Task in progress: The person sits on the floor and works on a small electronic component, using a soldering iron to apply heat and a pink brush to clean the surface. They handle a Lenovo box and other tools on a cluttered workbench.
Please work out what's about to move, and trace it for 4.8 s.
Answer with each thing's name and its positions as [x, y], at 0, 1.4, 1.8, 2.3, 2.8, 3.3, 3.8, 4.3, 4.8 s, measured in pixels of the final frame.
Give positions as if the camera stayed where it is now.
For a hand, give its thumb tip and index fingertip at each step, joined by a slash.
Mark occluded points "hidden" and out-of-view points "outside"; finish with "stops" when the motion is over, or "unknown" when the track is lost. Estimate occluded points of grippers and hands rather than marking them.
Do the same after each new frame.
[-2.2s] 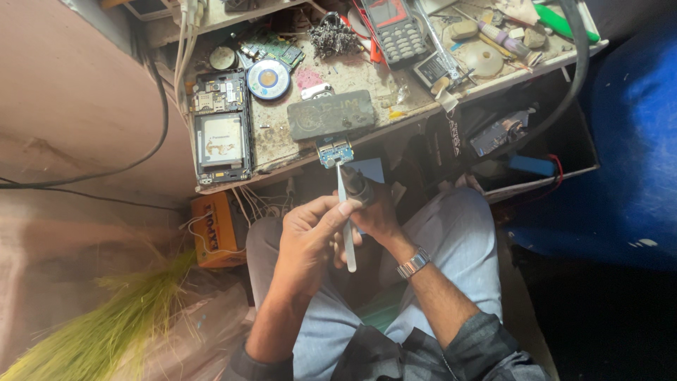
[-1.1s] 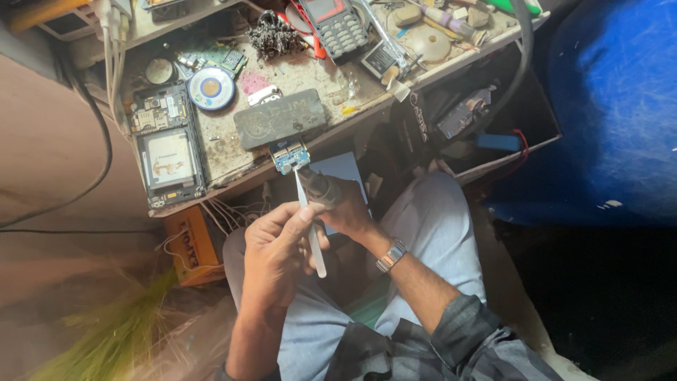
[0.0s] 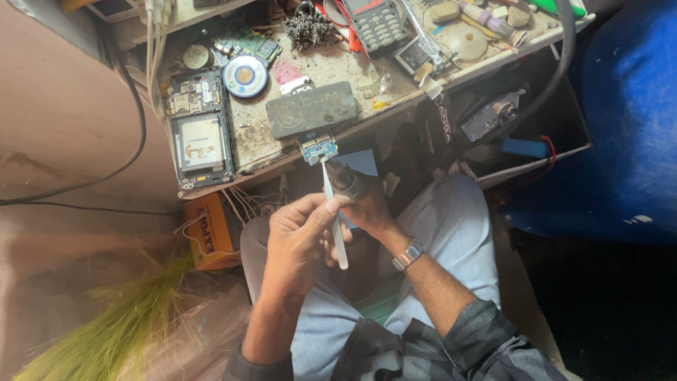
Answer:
metal tweezers: [333, 214] [335, 213] [335, 214] [334, 215] [333, 216] [332, 215] [332, 217] [315, 260] [287, 294]
hot air gun with hose: [346, 182] [346, 183] [346, 185] [345, 185] [345, 185] [345, 185] [346, 187] [389, 194] outside
left hand: [332, 203]/[346, 202] [334, 206]/[346, 210] [334, 208]/[346, 212] [333, 207]/[345, 212] [331, 207]/[345, 214] [330, 205]/[344, 212] [330, 207]/[343, 214] [315, 255]/[326, 261] [287, 293]/[298, 293]
right hand: [326, 193]/[335, 184] [324, 197]/[329, 188] [324, 197]/[331, 189] [323, 199]/[329, 189] [325, 199]/[328, 188] [325, 198]/[333, 187] [323, 199]/[332, 189] [361, 218]/[376, 209] outside

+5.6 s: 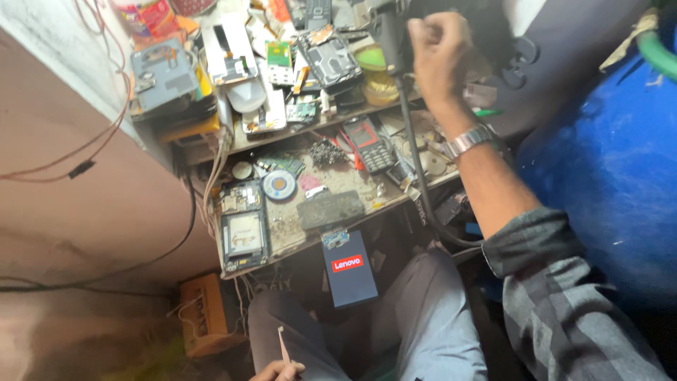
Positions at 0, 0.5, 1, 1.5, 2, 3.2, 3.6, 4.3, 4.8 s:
metal tweezers: [286, 355] [297, 347] [295, 354] [262, 347] [255, 288] [258, 282] [300, 338] [277, 324] [236, 231]
dark grey rectangular block: [330, 210] [330, 210] [330, 210] [330, 210] [330, 210] [330, 210] [330, 210] [324, 148] [429, 148]
left hand: [294, 362]/[301, 364] [304, 351]/[312, 353] [296, 354]/[305, 356] [265, 350]/[274, 349] [256, 305]/[247, 291] [251, 301]/[245, 295] [292, 355]/[292, 343] [273, 346]/[267, 331] [217, 248]/[226, 231]
right hand: [416, 28]/[435, 22] [466, 40]/[489, 6] [449, 52]/[455, 21] [449, 186]/[447, 170] [431, 338]/[423, 325] [427, 326]/[421, 313] [364, 257]/[359, 242] [331, 167]/[336, 147] [429, 156]/[444, 138]

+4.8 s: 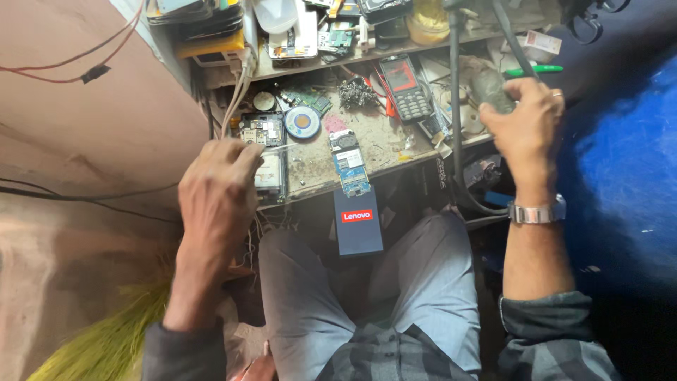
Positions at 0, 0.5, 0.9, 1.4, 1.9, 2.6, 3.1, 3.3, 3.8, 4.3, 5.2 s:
metal tweezers: [271, 150] [276, 144] [280, 140] [280, 140] [280, 140] [280, 140] [280, 140] [280, 140] [280, 140] [294, 139] [363, 184]
blue phone circuit board: [349, 163] [348, 159] [352, 151] [348, 166] [343, 184] [352, 182] [353, 179] [353, 179] [351, 178] [343, 181] [343, 181]
left hand: [249, 165]/[261, 148] [280, 140]/[285, 134] [294, 155]/[299, 123] [335, 198]/[322, 151] [327, 211]/[312, 169] [338, 207]/[325, 167] [335, 203]/[327, 168] [331, 203]/[329, 167] [332, 219]/[324, 187] [284, 167]/[286, 149] [347, 200]/[342, 188]
right hand: [485, 105]/[508, 86] [352, 168]/[373, 145] [350, 171]/[368, 131] [377, 171]/[387, 111] [428, 232]/[423, 209] [438, 272]/[441, 261] [437, 271]/[440, 260] [437, 269]/[440, 260] [437, 262]/[437, 252] [425, 245]/[424, 230] [368, 204]/[361, 187]

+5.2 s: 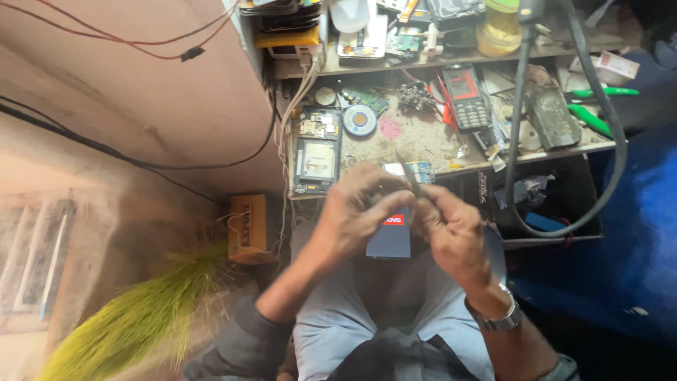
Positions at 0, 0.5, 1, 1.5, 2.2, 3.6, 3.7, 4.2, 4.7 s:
metal tweezers: [413, 182] [355, 102] [344, 97] [342, 98] [346, 97] [475, 181] [470, 180] [463, 175] [459, 176]
blue phone circuit board: [407, 173] [407, 173] [407, 173] [407, 173] [407, 173] [408, 168] [405, 160] stops
left hand: [399, 193]/[395, 182] [324, 114]/[315, 105] [321, 111]/[316, 105] [322, 113]/[317, 107] [323, 114]/[317, 108] [398, 187]/[409, 139] [395, 179]/[408, 134] [395, 174]/[410, 128] [395, 173]/[402, 132]
right hand: [416, 202]/[410, 184] [360, 106]/[366, 101] [344, 98]/[352, 97] [343, 98]/[351, 96] [348, 97]/[353, 94] [481, 188]/[479, 185] [476, 187]/[474, 182] [468, 183]/[469, 176] [464, 185]/[468, 173]

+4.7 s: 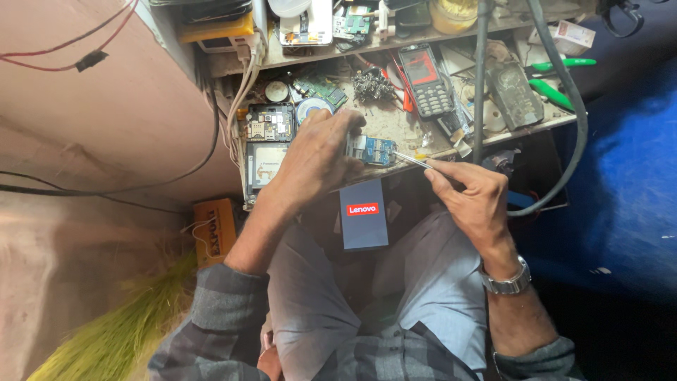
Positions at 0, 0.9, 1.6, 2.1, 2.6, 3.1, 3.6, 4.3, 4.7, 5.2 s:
metal tweezers: [423, 164] [447, 164] [511, 100] [527, 111] [513, 107] [507, 119] [406, 127] [425, 148] [414, 151] [481, 137]
blue phone circuit board: [367, 149] [371, 151] [371, 164] stops
round blue solder wick spool: [313, 109] [313, 109] [313, 109] [320, 112] [325, 102] [339, 126] [381, 163] [397, 167] [392, 180] [328, 130]
left hand: [358, 167]/[358, 122] [363, 169]/[357, 126] [364, 172]/[355, 130] [326, 129]/[308, 80] [342, 109]/[310, 65] [341, 157]/[343, 94] [377, 191]/[384, 135] [343, 158]/[348, 159] [381, 186]/[381, 170] [323, 118]/[326, 109]
right hand: [430, 172]/[434, 158] [454, 172]/[458, 157] [515, 113]/[522, 112] [532, 123]/[537, 122] [524, 129]/[523, 114] [517, 141]/[515, 124] [394, 172]/[400, 141] [403, 183]/[403, 167] [400, 197]/[402, 179] [454, 179]/[454, 159]

